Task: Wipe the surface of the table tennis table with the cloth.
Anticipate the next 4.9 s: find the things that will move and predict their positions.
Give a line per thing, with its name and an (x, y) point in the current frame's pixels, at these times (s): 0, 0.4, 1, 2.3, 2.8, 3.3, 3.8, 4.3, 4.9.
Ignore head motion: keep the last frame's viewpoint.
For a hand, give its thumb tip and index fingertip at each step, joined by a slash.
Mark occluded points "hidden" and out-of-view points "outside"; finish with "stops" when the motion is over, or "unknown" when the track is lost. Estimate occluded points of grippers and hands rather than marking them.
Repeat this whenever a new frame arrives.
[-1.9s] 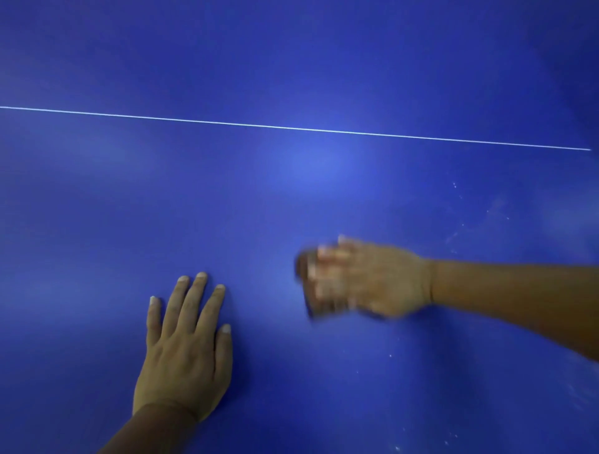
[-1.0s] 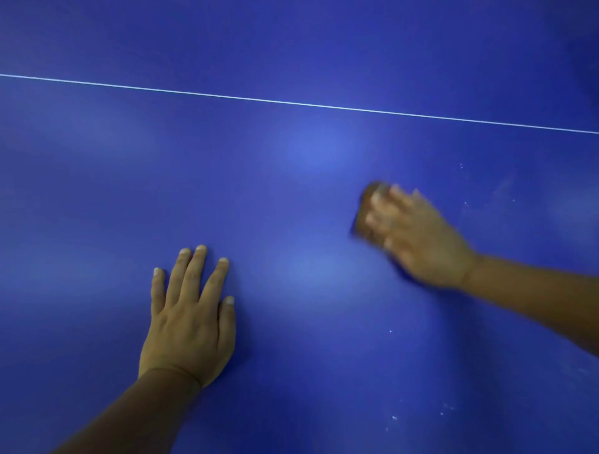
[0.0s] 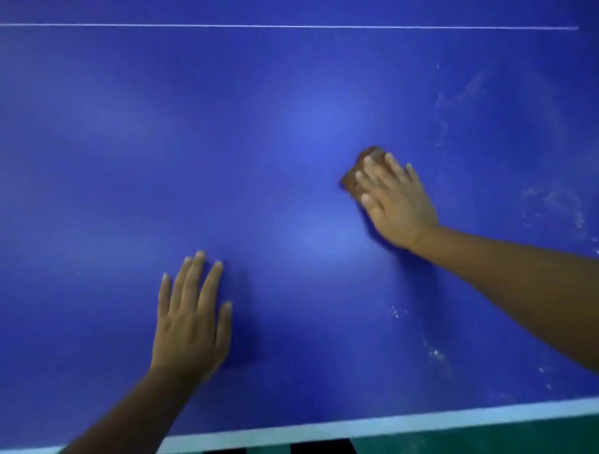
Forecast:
brown cloth: (366, 177) (386, 223) (417, 281) (413, 319) (399, 179) (408, 71) (397, 62) (352, 72) (433, 45)
left hand: (225, 302)/(213, 267) (225, 361)/(222, 323) (224, 360)/(222, 322) (228, 363)/(221, 323) (320, 196)/(305, 179) (314, 164)/(299, 150) (313, 162)/(297, 150) (316, 157)/(298, 150) (314, 165)/(299, 152)
right hand: (366, 192)/(362, 170) (390, 243)/(378, 217) (397, 288)/(416, 262) (416, 347)/(402, 314) (408, 197)/(390, 181) (411, 85)/(403, 68) (398, 74)/(394, 58) (349, 91)/(349, 74) (423, 59)/(432, 45)

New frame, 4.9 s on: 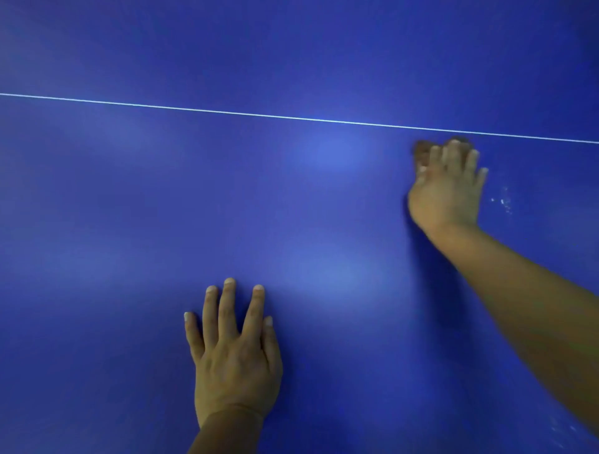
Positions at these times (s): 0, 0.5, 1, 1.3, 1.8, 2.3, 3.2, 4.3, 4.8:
brown cloth: (440, 157) (318, 102) (326, 158) (510, 151) (483, 158) (446, 379) outside outside outside
left hand: (264, 322)/(252, 289) (262, 314)/(253, 289) (263, 321)/(249, 288) (263, 322)/(251, 288) (266, 320)/(251, 288) (294, 336)/(259, 299) outside outside outside
right hand: (427, 174)/(439, 154) (313, 123)/(315, 103) (331, 180)/(315, 158) (495, 158)/(497, 147) (485, 176)/(475, 153) (457, 413)/(435, 375) outside outside outside

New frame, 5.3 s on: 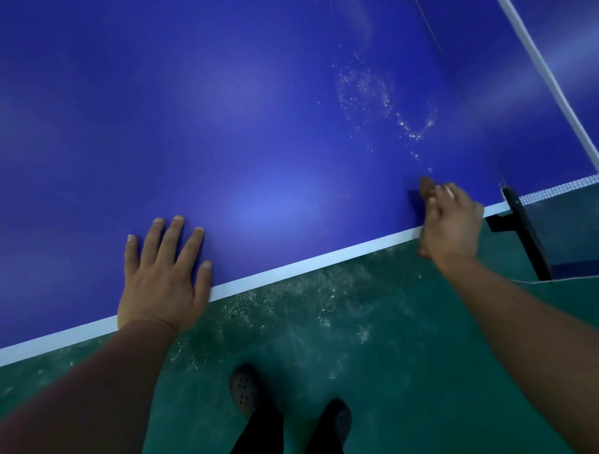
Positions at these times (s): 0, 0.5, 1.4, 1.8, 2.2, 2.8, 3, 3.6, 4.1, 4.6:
brown cloth: (431, 198) (307, 183) outside outside outside outside outside outside (337, 3) (311, 54)
left hand: (203, 262)/(190, 231) (204, 253)/(191, 235) (257, 55)/(243, 44) (255, 53)/(243, 42) (254, 53)/(242, 43) (257, 41)/(241, 42) (258, 41)/(241, 45) (258, 50)/(243, 43) stops
right hand: (435, 200)/(437, 191) (315, 199)/(300, 179) outside outside outside outside outside outside (345, 11)/(333, 4) (324, 50)/(304, 53)

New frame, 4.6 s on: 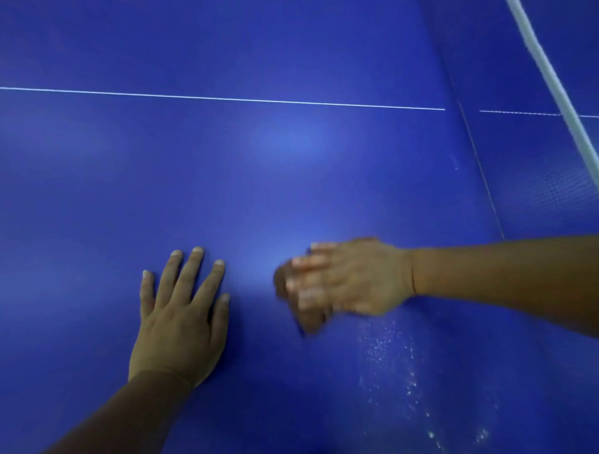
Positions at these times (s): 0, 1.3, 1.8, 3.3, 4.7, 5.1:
brown cloth: (305, 295) (320, 385) outside outside outside outside
left hand: (220, 295)/(213, 263) outside/(101, 448) outside outside outside outside
right hand: (326, 296)/(298, 287) (325, 423)/(316, 370) outside outside outside outside

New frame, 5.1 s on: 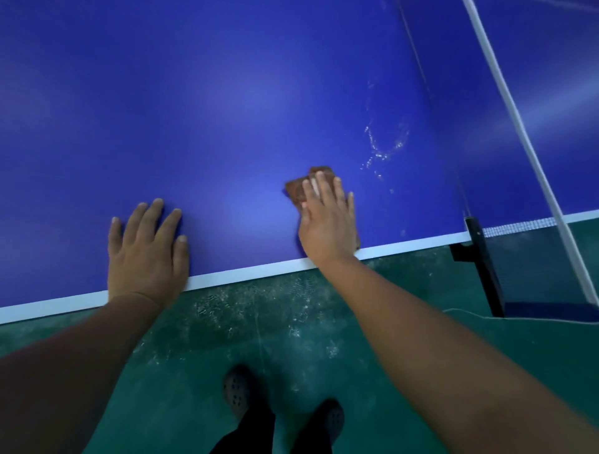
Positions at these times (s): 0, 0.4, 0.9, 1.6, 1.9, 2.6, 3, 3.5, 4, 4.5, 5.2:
brown cloth: (311, 190) (406, 188) (284, 147) (339, 50) (346, 11) outside (392, 48) (405, 156) (434, 316) (447, 275) (466, 256)
left hand: (180, 236)/(171, 215) (269, 244)/(260, 219) (265, 244)/(259, 219) (307, 77)/(296, 69) (303, 41)/(287, 38) (302, 48)/(287, 42) (307, 41)/(292, 36) (332, 153)/(334, 144) (343, 234)/(350, 220) (343, 237)/(346, 223) (344, 238)/(345, 225)
right hand: (307, 206)/(309, 182) (401, 200)/(406, 183) (290, 167)/(281, 149) (336, 60)/(339, 42) (342, 18)/(349, 2) outside (384, 48)/(401, 45) (393, 158)/(411, 157) (415, 322)/(446, 295) (463, 270)/(468, 267) (472, 250)/(470, 242)

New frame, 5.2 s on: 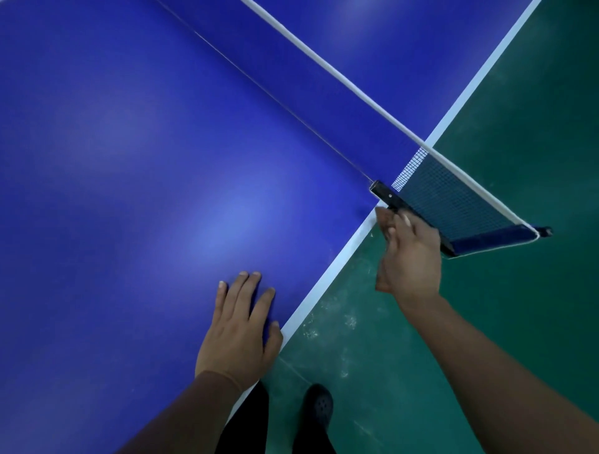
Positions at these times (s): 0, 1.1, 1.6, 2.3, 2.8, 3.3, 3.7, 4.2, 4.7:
brown cloth: (391, 239) (296, 256) (223, 289) (114, 342) (168, 428) (190, 340) (180, 333) (258, 182) (279, 222)
left hand: (271, 320)/(266, 294) (266, 317)/(258, 289) outside/(121, 451) outside outside outside outside/(115, 430) (151, 440)/(124, 414) (153, 440)/(122, 414)
right hand: (393, 233)/(386, 219) (303, 277)/(297, 253) (236, 307)/(223, 277) (137, 347)/(111, 338) (192, 419)/(164, 431) (205, 360)/(192, 332) (189, 355)/(182, 321) (261, 198)/(254, 187) (283, 239)/(282, 215)

